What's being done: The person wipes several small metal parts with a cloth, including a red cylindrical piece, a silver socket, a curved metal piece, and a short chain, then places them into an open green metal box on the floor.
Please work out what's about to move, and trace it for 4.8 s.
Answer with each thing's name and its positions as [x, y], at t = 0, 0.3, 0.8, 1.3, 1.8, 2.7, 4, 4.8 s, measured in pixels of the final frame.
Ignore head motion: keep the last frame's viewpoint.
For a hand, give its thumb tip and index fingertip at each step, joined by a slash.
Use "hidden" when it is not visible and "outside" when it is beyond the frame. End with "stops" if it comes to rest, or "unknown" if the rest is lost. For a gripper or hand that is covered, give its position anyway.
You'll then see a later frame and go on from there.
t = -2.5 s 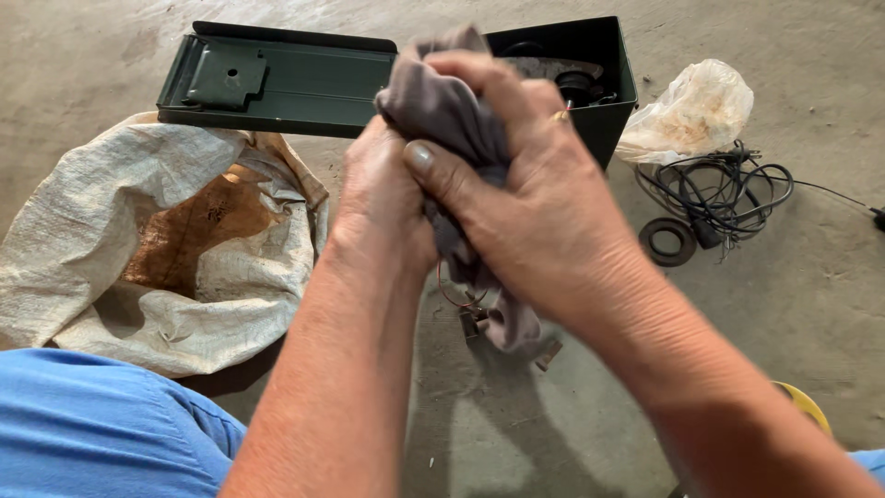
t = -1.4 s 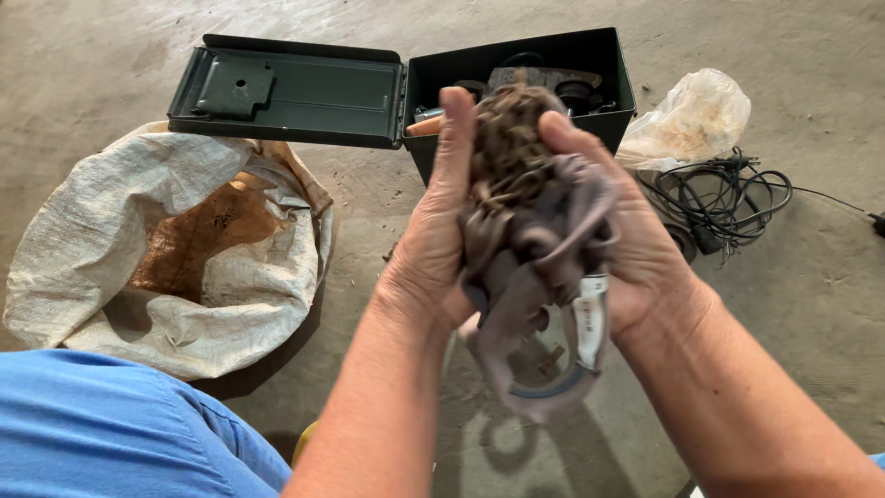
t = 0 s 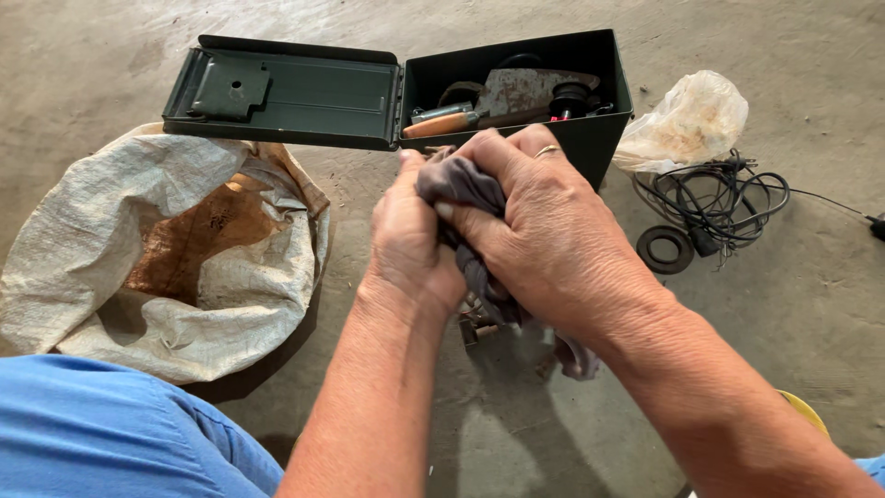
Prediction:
gray-purple cloth rag: [484, 242] [518, 275] [598, 199] [493, 268] [537, 231] [514, 246] [568, 235] [482, 261]
rusty metal chain: hidden [411, 199] [436, 208] [435, 154] [461, 213] [460, 250] [450, 208] [429, 199]
left hand: [402, 150]/[456, 151] [367, 157]/[421, 148] [384, 162]/[438, 158] [400, 142]/[456, 150] [417, 150]/[473, 148] [461, 147]/[493, 171] [434, 129]/[466, 153] [426, 147]/[454, 146]
right hand: [441, 204]/[454, 184] [426, 213]/[428, 197] [623, 65]/[577, 87] [436, 196]/[452, 190] [498, 136]/[497, 124] [475, 188]/[470, 164] [605, 130]/[571, 114] [426, 179]/[432, 179]

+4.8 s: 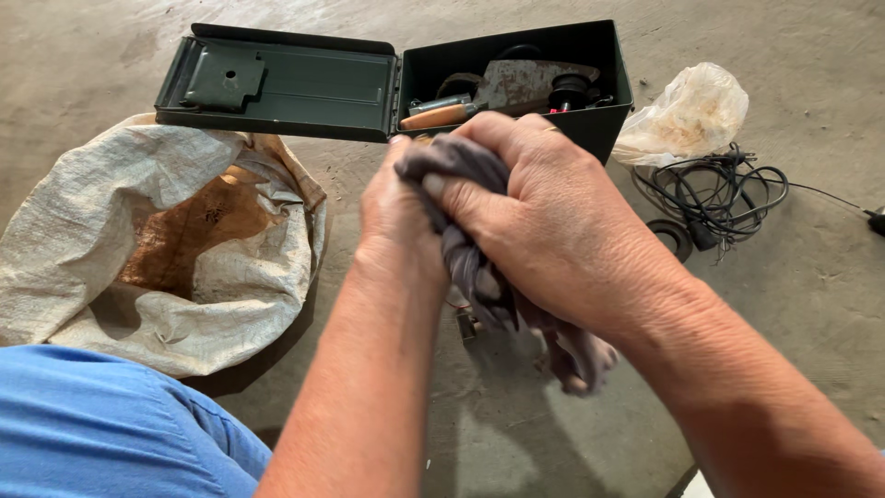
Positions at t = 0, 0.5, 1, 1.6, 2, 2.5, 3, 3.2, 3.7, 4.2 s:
gray-purple cloth rag: [481, 256] [535, 208] [534, 172] [543, 209] [543, 214] [485, 180] [469, 147] [464, 179] [544, 205] [494, 233]
rusty metal chain: [427, 193] [415, 188] [462, 236] [454, 252] [429, 241] [478, 230] [458, 242] [451, 246] [431, 187] [432, 223]
left hand: [423, 140]/[451, 139] [382, 89]/[421, 131] [495, 100]/[518, 101] [534, 128]/[510, 130] [453, 131]/[436, 161] [430, 126]/[472, 130] [409, 133]/[451, 113] [394, 145]/[426, 135] [359, 130]/[440, 103] [392, 148]/[440, 133]
right hand: [424, 172]/[430, 172] [583, 95]/[524, 114] [607, 61]/[578, 91] [626, 85]/[518, 112] [567, 132]/[541, 144] [499, 99]/[448, 131] [448, 156]/[462, 133] [435, 184]/[447, 164] [521, 95]/[502, 87] [473, 142]/[448, 130]

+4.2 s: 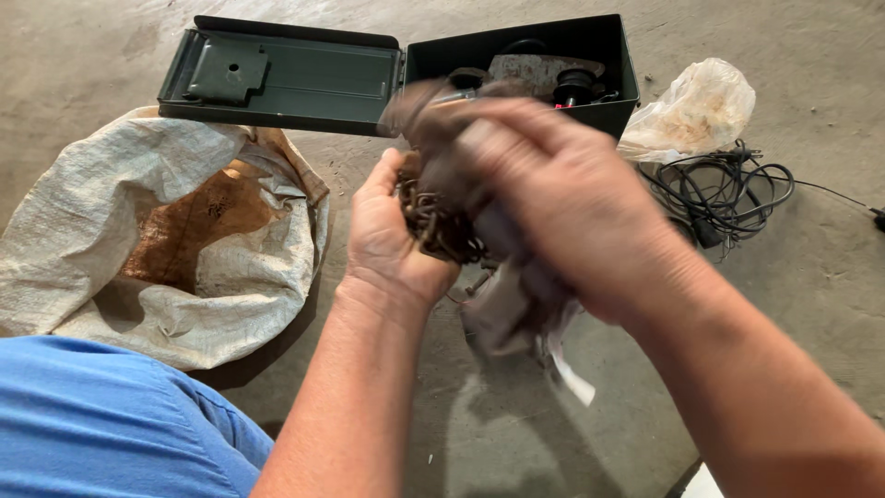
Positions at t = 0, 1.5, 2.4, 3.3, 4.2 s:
gray-purple cloth rag: [495, 228] [538, 201] [505, 270] [505, 255] [537, 202]
rusty metal chain: [434, 219] [443, 186] [401, 195] [398, 176] [474, 190]
left hand: [395, 144]/[443, 130] [421, 121]/[475, 126] [391, 139]/[417, 129] [378, 127]/[409, 116] [443, 100]/[483, 122]
right hand: [475, 138]/[450, 126] [581, 93]/[530, 109] [448, 168]/[426, 156] [478, 129]/[449, 127] [544, 72]/[519, 69]

